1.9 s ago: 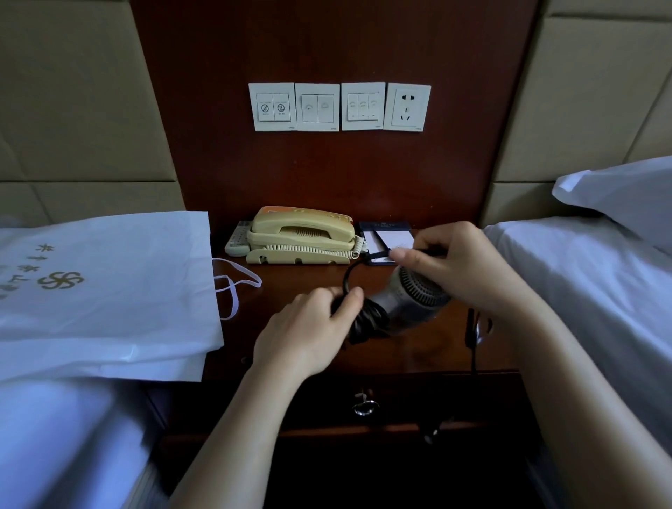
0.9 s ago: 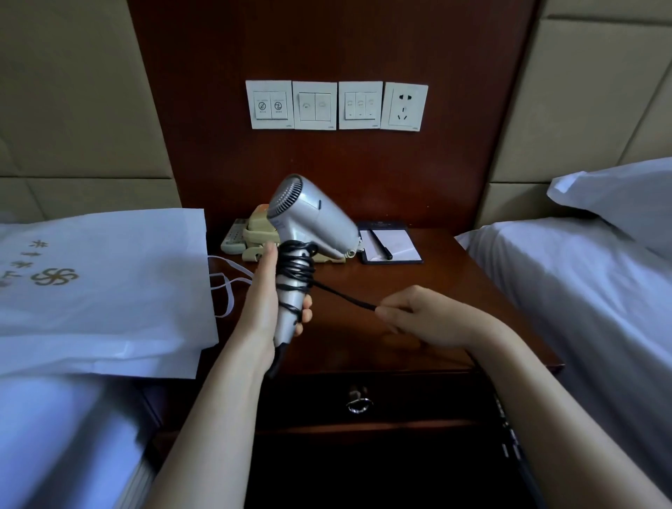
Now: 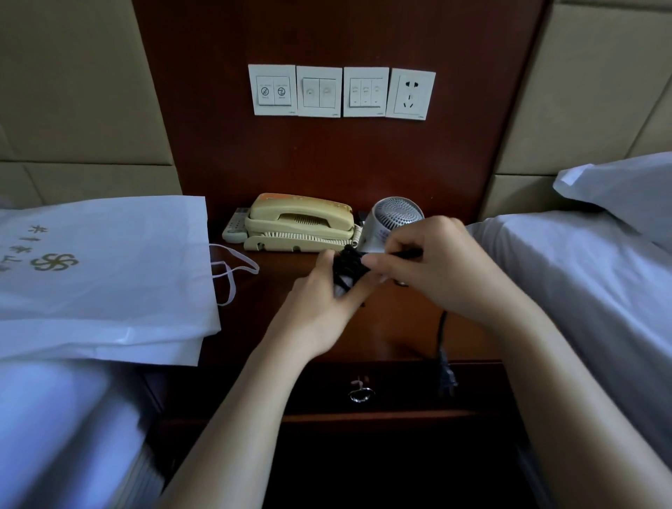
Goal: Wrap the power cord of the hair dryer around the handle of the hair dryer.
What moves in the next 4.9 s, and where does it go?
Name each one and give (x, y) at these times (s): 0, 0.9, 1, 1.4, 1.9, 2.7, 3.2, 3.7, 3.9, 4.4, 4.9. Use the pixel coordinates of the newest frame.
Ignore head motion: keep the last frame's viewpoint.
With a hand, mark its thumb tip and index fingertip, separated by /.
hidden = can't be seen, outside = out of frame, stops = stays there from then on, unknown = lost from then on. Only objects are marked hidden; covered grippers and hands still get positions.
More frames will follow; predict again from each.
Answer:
silver hair dryer with black cord: (376, 241) (407, 313) (412, 317) (393, 302) (400, 302) (298, 235) (350, 234) (375, 290) (403, 322) (367, 221) (310, 213)
left hand: (382, 270)/(355, 273) (367, 282)/(371, 313) (369, 284)/(371, 316) (352, 275)/(363, 298) (348, 276)/(371, 297) (311, 282)/(285, 257) (341, 276)/(321, 276) (332, 272)/(343, 291) (348, 289)/(374, 305) (325, 238)/(359, 282) (300, 234)/(316, 260)
right hand: (361, 253)/(392, 277) (422, 223)/(446, 250) (427, 219)/(451, 248) (462, 212)/(465, 211) (453, 224)/(447, 225) (353, 294)/(379, 320) (321, 274)/(328, 288) (393, 241)/(420, 256) (410, 243)/(420, 256) (410, 265)/(416, 277) (361, 285)/(356, 288)

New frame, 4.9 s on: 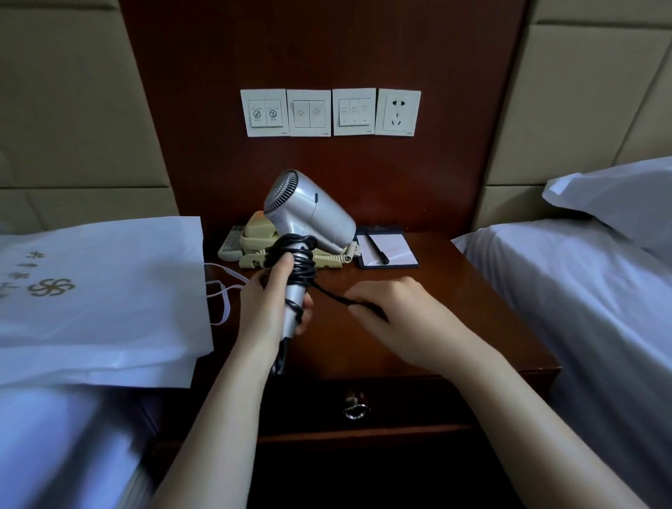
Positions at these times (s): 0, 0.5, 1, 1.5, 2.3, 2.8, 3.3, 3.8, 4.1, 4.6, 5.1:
silver hair dryer with black cord: (299, 233) (308, 253) (327, 274) (309, 265) (323, 263) (336, 271) (312, 275) (292, 282) (281, 281) (277, 273) (330, 287)
left hand: (290, 253)/(307, 278) (295, 260)/(323, 278) (318, 267)/(345, 277) (312, 247)/(341, 264) (330, 264)/(338, 285) (341, 270)/(363, 276) (327, 270)/(345, 274) (312, 261)/(314, 270) (287, 256)/(303, 265) (312, 266)/(307, 273) (348, 281)/(360, 293)
right hand: (350, 303)/(345, 305) (343, 283)/(334, 289) (341, 293)/(346, 308) (342, 329)/(354, 344) (325, 328)/(343, 348) (374, 273)/(376, 303) (369, 293)/(364, 308) (384, 281)/(362, 300) (354, 310)/(359, 332) (352, 310)/(365, 333) (383, 272)/(388, 313)

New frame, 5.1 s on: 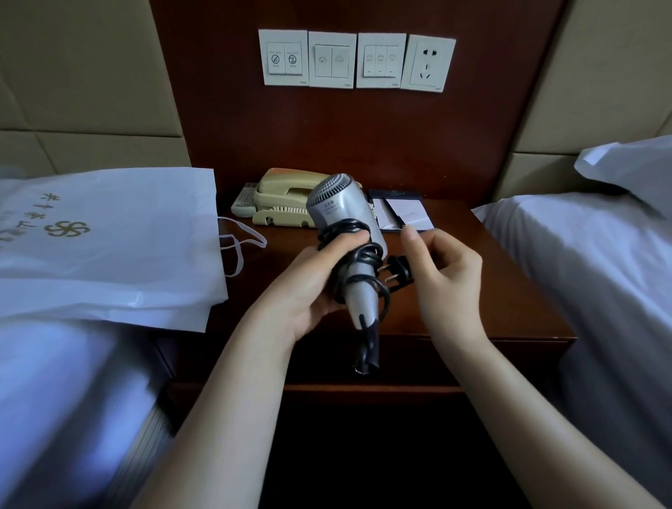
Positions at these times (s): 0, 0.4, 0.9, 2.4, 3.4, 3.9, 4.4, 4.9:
silver hair dryer with black cord: (350, 239) (361, 253) (335, 255) (316, 252) (313, 245) (308, 245) (295, 249) (298, 245)
left hand: (369, 234)/(380, 248) (373, 237)/(392, 248) (349, 234)/(358, 257) (322, 220)/(336, 241) (315, 215)/(330, 233) (298, 222)/(326, 230) (279, 220)/(322, 242) (284, 216)/(319, 235)
right hand: (407, 226)/(409, 268) (400, 238)/(398, 269) (368, 260)/(361, 284) (370, 270)/(348, 283) (372, 266)/(356, 284) (376, 248)/(342, 265) (357, 268)/(325, 270) (354, 265)/(340, 267)

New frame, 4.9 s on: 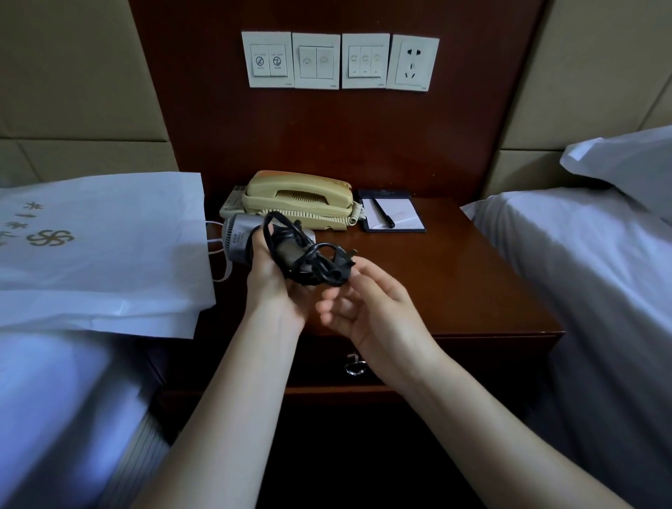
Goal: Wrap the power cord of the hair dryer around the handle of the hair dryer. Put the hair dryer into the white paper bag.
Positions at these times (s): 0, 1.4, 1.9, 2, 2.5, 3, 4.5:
silver hair dryer with black cord: (284, 248) (265, 225) (338, 211) (336, 218) (352, 230) (366, 231) (385, 252)
white paper bag with gold logo: (100, 252) (100, 252) (100, 252) (100, 252) (100, 252) (100, 252) (31, 256)
left hand: (270, 219)/(306, 238) (307, 221)/(290, 226) (369, 248)/(318, 191) (376, 250)/(331, 205) (351, 238)/(359, 220) (336, 224)/(378, 215) (190, 276)/(160, 278)
right hand: (340, 266)/(325, 269) (388, 232)/(367, 242) (408, 224)/(393, 233) (403, 227)/(386, 229) (396, 238)/(387, 238) (361, 250)/(349, 246) (382, 249)/(370, 266)

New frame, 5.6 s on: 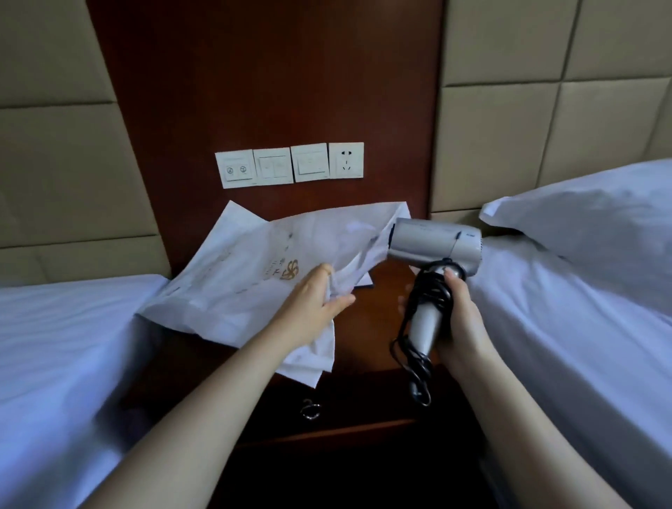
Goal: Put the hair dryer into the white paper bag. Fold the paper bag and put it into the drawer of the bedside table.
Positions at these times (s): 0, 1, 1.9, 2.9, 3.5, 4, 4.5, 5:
silver hair dryer with black cord: (433, 275) (406, 302) (374, 317) (277, 286) (267, 291) (257, 317) hidden hidden
white paper bag with gold logo: (262, 278) (273, 307) (293, 315) (248, 315) (227, 306) (208, 366) (248, 378) (251, 376)
left hand: (352, 290)/(332, 287) (316, 276)/(306, 278) (274, 221)/(260, 256) (253, 198)/(219, 237) (236, 216)/(199, 246) (261, 260)/(220, 284) (349, 396)/(354, 340) (282, 431)/(294, 444)
right hand: (438, 271)/(414, 283) (408, 286)/(385, 302) (370, 297)/(361, 317) (257, 273)/(261, 289) (258, 285)/(259, 300) (284, 344)/(281, 358) (387, 406)/(373, 419) (388, 334)/(386, 330)

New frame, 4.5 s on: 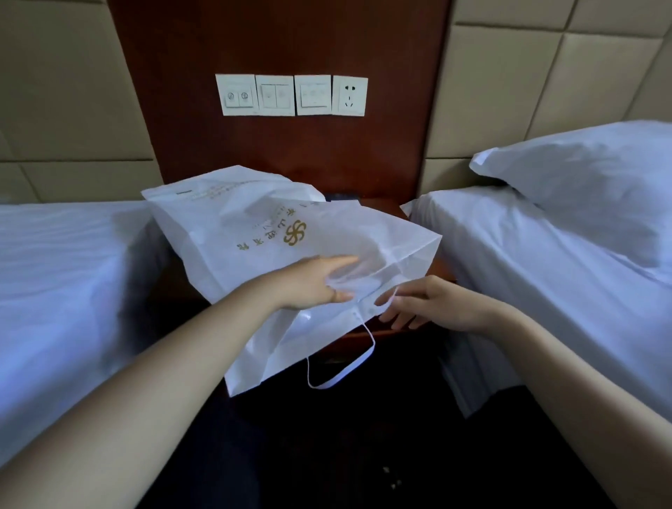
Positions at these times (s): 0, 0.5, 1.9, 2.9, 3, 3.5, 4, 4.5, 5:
white paper bag with gold logo: (289, 252) (284, 261) (289, 265) (280, 272) (281, 271) (287, 270) (289, 275) (287, 279) (282, 281)
left hand: (355, 292)/(358, 252) (295, 322)/(304, 333) (223, 336)/(232, 339) (215, 302)/(221, 313) (226, 292)/(239, 295) (208, 259)/(207, 273) (236, 317)/(241, 318) (232, 333)/(242, 337) (200, 356)/(205, 363)
right hand: (387, 298)/(374, 308) (387, 251)/(384, 249) (290, 391)/(280, 347) (300, 359)/(292, 372) (297, 361)/(288, 373) (292, 360)/(287, 373) (286, 380)/(295, 382) (390, 291)/(407, 265) (399, 301)/(393, 306)

